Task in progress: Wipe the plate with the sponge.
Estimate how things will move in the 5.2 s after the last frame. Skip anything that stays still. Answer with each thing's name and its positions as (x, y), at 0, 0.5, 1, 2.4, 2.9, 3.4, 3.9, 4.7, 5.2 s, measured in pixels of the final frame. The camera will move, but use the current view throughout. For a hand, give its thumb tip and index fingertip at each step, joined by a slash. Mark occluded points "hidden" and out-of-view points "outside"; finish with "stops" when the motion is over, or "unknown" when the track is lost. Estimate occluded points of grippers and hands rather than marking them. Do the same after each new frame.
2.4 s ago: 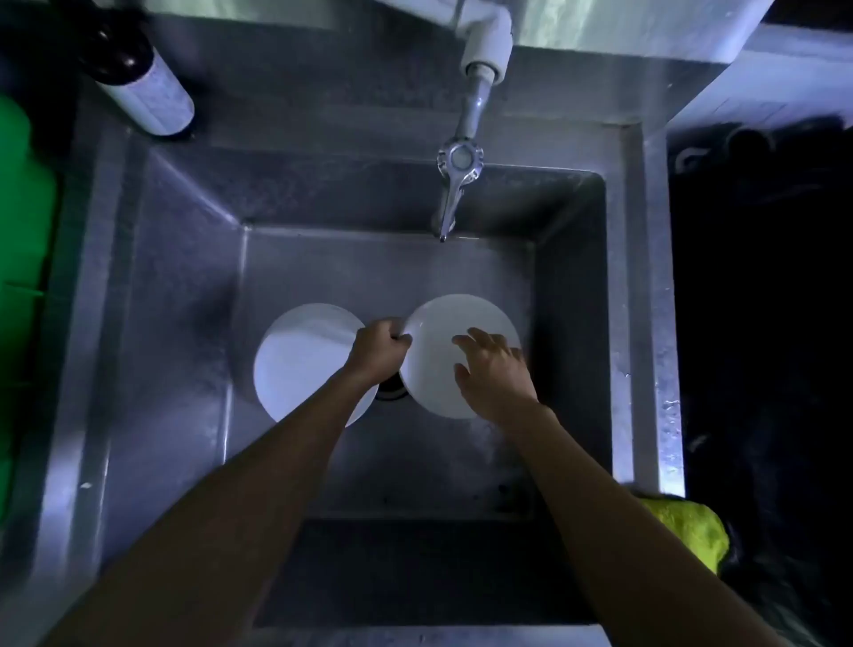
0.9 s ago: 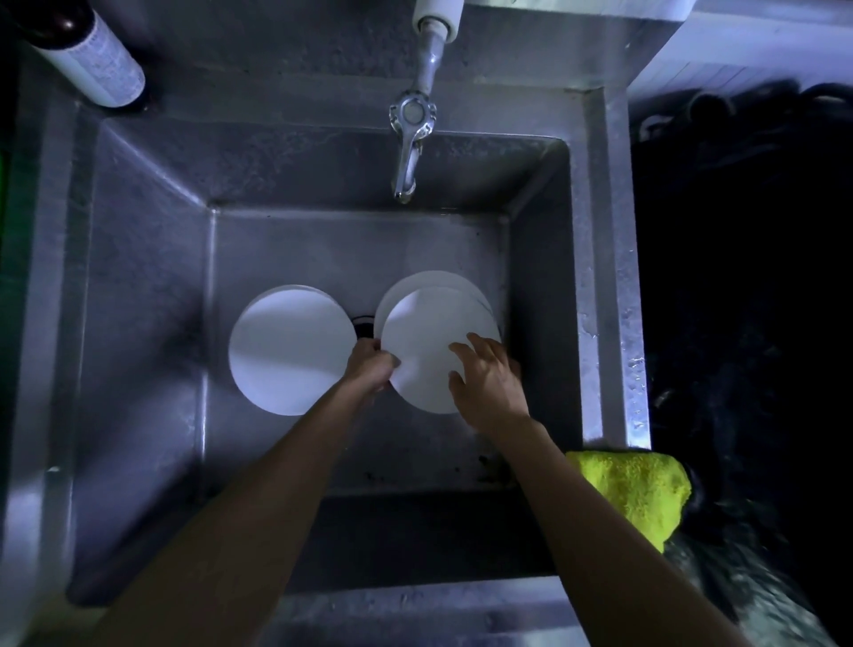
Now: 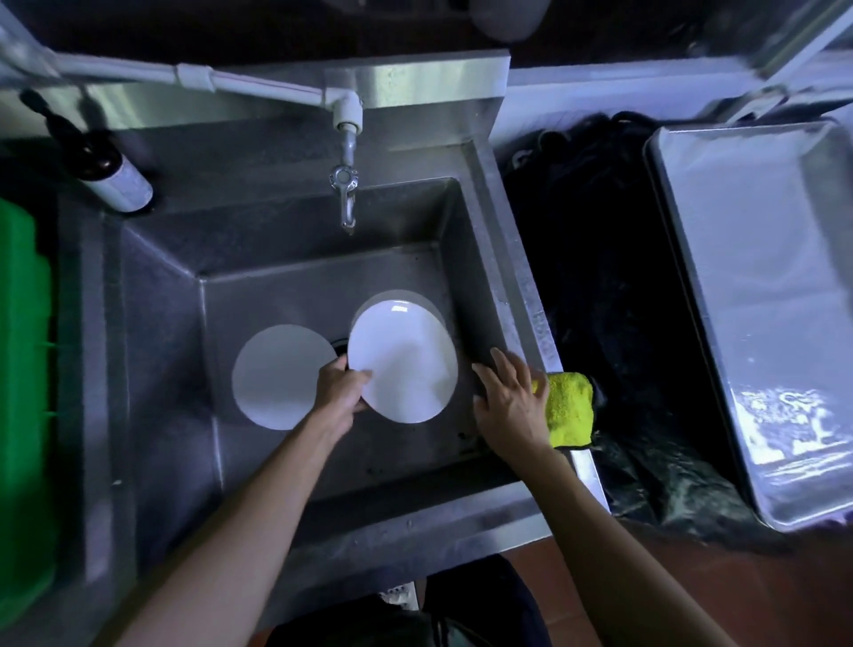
white round plate: (403, 362) (425, 382) (441, 395) (339, 408) (343, 387) (352, 350) (353, 340) (342, 361) (374, 381)
yellow sponge cloth with black trim: (560, 408) (551, 402) (554, 413) (331, 388) (317, 336) (398, 329) (377, 382) (396, 344) (367, 327)
left hand: (369, 376)/(370, 355) (395, 404)/(389, 382) (413, 414)/(404, 393) (301, 459)/(307, 416) (305, 427)/(298, 385) (329, 402)/(318, 367) (323, 379)/(319, 359) (318, 422)/(310, 381) (345, 432)/(334, 388)
right hand: (478, 395)/(479, 362) (522, 438)/(527, 392) (538, 434)/(540, 410) (310, 429)/(309, 376) (289, 367)/(295, 311) (376, 352)/(379, 304) (350, 414)/(351, 362) (378, 371)/(377, 322) (349, 358)/(340, 306)

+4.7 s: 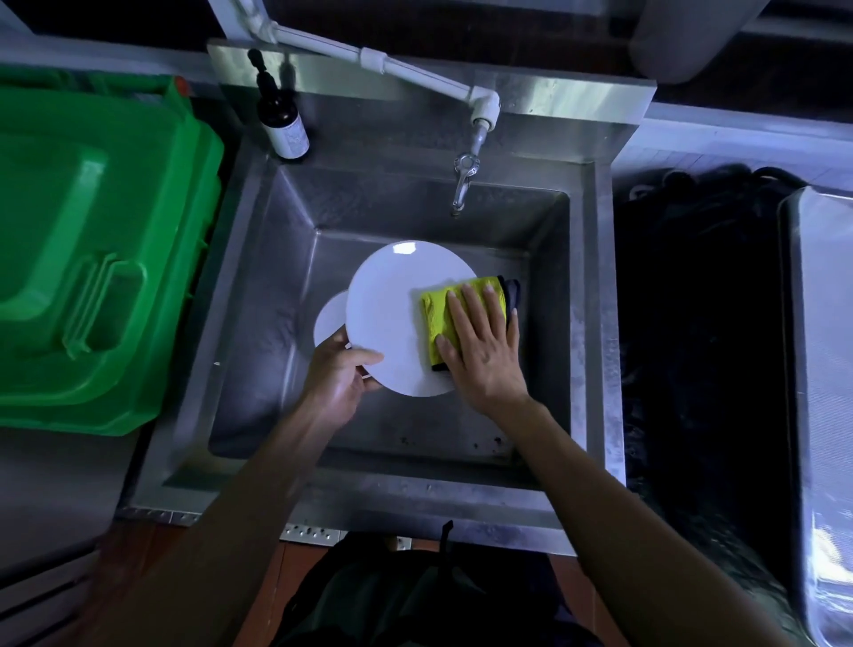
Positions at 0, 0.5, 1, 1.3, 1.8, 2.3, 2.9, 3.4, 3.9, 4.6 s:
white round plate: (417, 317) (438, 344) (443, 355) (445, 363) (418, 336) (407, 315) (405, 298) (404, 307) (410, 305) (418, 328)
yellow sponge cloth with black trim: (467, 320) (447, 296) (417, 323) (415, 318) (452, 289) (457, 331) (416, 354) (459, 328) (465, 315) (465, 295)
left hand: (383, 360)/(385, 327) (401, 378)/(403, 340) (400, 384)/(406, 354) (397, 383)/(406, 358) (377, 370)/(382, 330) (375, 353)/(373, 324) (369, 321)/(371, 308) (365, 332)/(364, 310) (368, 330)/(370, 307) (368, 337)/(386, 311)
right hand: (444, 336)/(456, 296) (423, 316)/(429, 272) (405, 356)/(392, 311) (400, 349)/(391, 301) (428, 301)/(440, 260) (434, 342)/(447, 303) (385, 366)/(400, 324) (443, 336)/(473, 300) (454, 325)/(491, 285) (461, 310)/(473, 259)

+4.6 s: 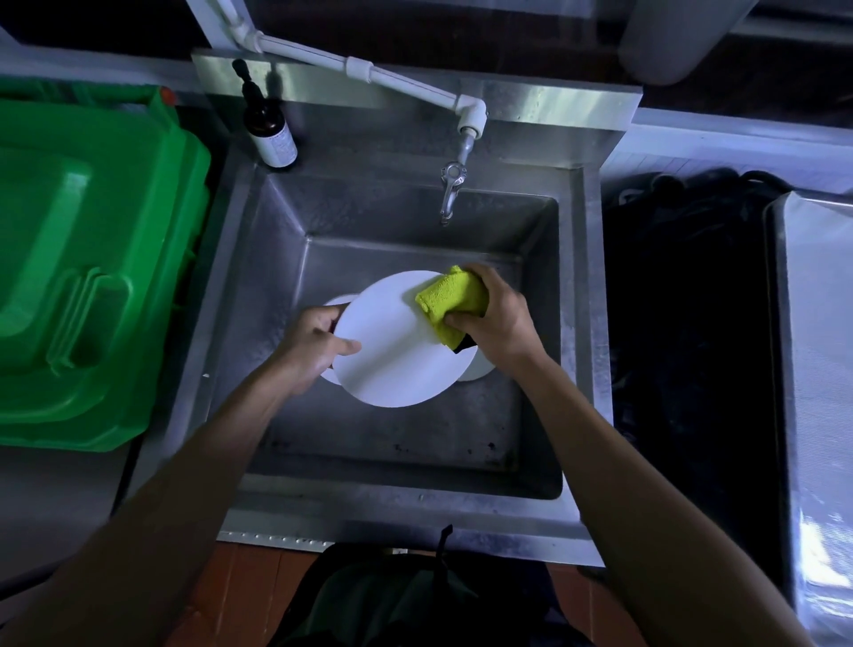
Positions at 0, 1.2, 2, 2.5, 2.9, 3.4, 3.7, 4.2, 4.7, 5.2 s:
white round plate: (407, 339) (414, 316) (406, 331) (416, 330) (414, 320) (415, 318) (423, 326) (447, 352) (453, 357) (460, 362)
yellow sponge cloth with black trim: (453, 304) (460, 315) (459, 356) (446, 352) (446, 340) (456, 346) (471, 333) (467, 298) (430, 310) (430, 310)
left hand: (357, 348)/(374, 322) (346, 333)/(359, 343) (376, 333)/(379, 328) (391, 339)/(392, 322) (395, 337)/(397, 320) (390, 336)/(394, 317) (398, 347)/(398, 318) (415, 374)/(418, 343) (428, 378)/(430, 350) (433, 378)/(433, 350)
right hand: (450, 320)/(461, 269) (475, 325)/(468, 293) (466, 375)/(454, 333) (441, 357)/(437, 338) (423, 364)/(437, 328) (450, 360)/(458, 325) (473, 329)/(483, 300) (470, 300)/(470, 266) (423, 335)/(408, 303) (425, 320)/(408, 294)

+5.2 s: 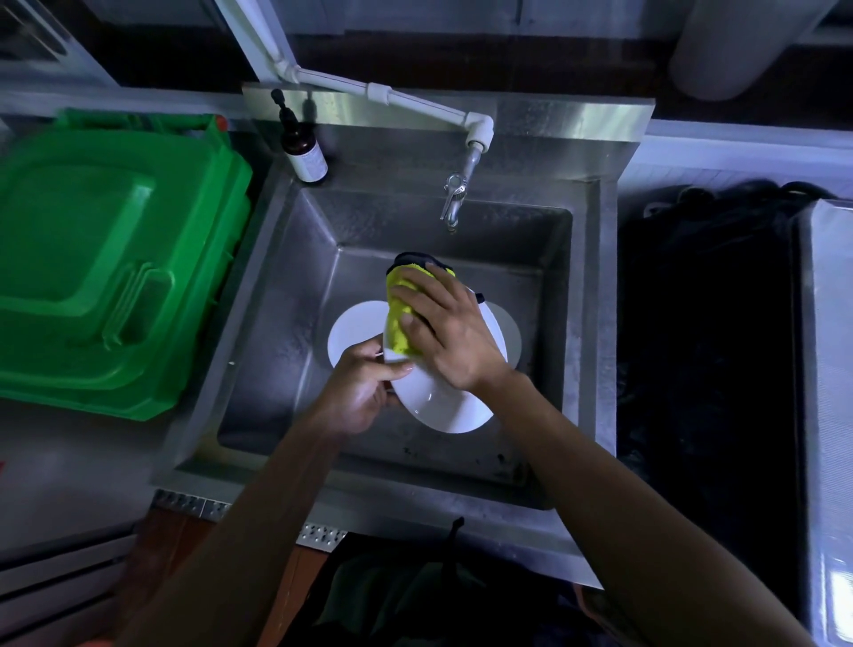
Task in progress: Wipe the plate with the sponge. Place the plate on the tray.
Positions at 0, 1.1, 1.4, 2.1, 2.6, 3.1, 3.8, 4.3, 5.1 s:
white round plate: (445, 358) (413, 319) (405, 317) (412, 329) (441, 358) (428, 350) (462, 322) (662, 274) outside
yellow sponge cloth with black trim: (417, 306) (430, 329) (432, 336) (467, 318) (452, 298) (422, 307) (511, 329) (773, 387) outside
left hand: (417, 369)/(422, 346) (392, 334)/(394, 318) (383, 336)/(385, 320) (380, 356)/(382, 328) (404, 375)/(417, 351) (399, 365)/(407, 346) (435, 335)/(430, 338) (604, 305)/(656, 299) outside
right hand: (410, 313)/(398, 290) (407, 355)/(409, 322) (409, 364)/(423, 332) (463, 323)/(477, 297) (448, 311)/(457, 271) (410, 328)/(412, 291) (502, 350)/(515, 307) (757, 406)/(785, 356) outside

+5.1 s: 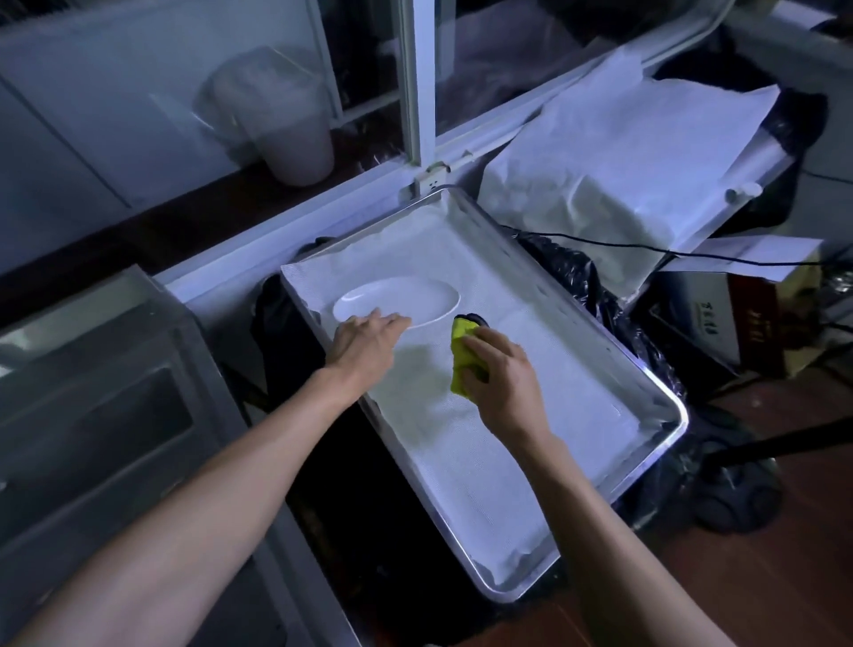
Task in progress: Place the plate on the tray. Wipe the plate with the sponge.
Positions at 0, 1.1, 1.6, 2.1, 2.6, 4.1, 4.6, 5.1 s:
white round plate: (397, 302) (425, 295) stops
white round plate: (191, 526) (191, 526) (191, 526) (191, 526) (182, 528) (187, 550) (113, 569) (48, 582)
yellow sponge cloth with black trim: (468, 355) (473, 378) (266, 421) (119, 521) (140, 531) (172, 549) (128, 547) (90, 546)
left hand: (374, 335)/(402, 317) (400, 367)/(407, 368) (213, 480)/(232, 468) (90, 582)/(100, 556) (121, 568)/(137, 555) (148, 594)/(152, 565) (70, 641)/(65, 605) outside/(8, 620)
right hand: (476, 377)/(465, 352) (475, 401)/(464, 369) (273, 443)/(253, 406) (135, 540)/(113, 511) (148, 546)/(133, 524) (183, 565)/(163, 543) (136, 576)/(112, 549) (83, 575)/(72, 530)

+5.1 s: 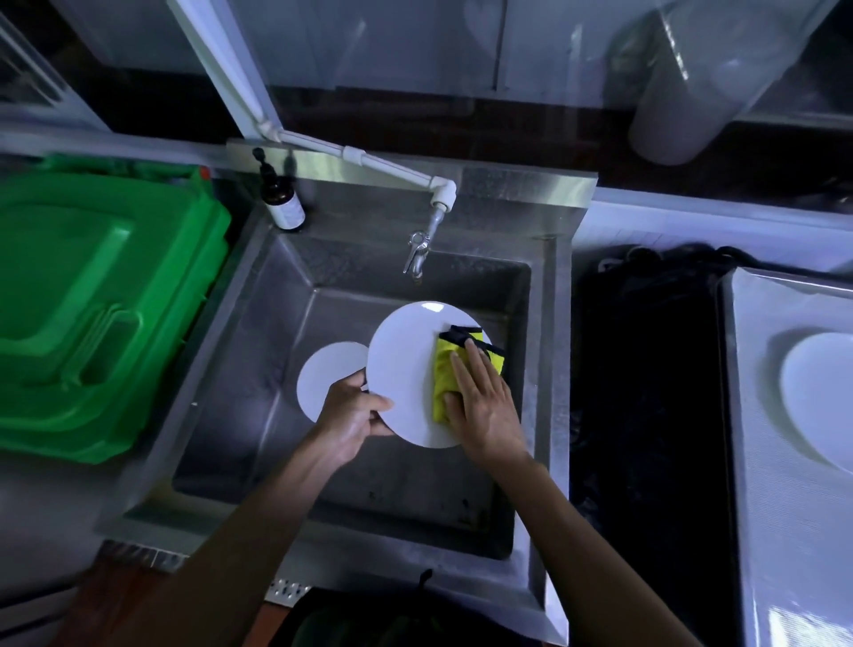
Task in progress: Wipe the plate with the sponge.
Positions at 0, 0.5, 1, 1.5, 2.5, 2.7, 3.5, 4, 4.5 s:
white round plate: (431, 374) (423, 368) (399, 372) (387, 365) (395, 349) (395, 345) (397, 350) (410, 378) (431, 396)
yellow sponge cloth with black trim: (464, 374) (432, 324) (357, 344) (380, 306) (426, 374) (393, 378) (450, 378) (465, 350) (424, 331)
left hand: (393, 407)/(398, 375) (372, 397)/(384, 371) (340, 398)/(357, 373) (330, 392)/(348, 359) (357, 389)/(361, 361) (357, 378)/(363, 356) (355, 390)/(360, 364) (363, 408)/(375, 377) (382, 416)/(395, 387)
right hand: (451, 390)/(458, 351) (415, 343)/(418, 310) (351, 369)/(339, 337) (365, 324)/(362, 291) (405, 390)/(412, 357) (373, 395)/(380, 365) (433, 395)/(447, 360) (462, 358)/(476, 319) (419, 347)/(412, 308)

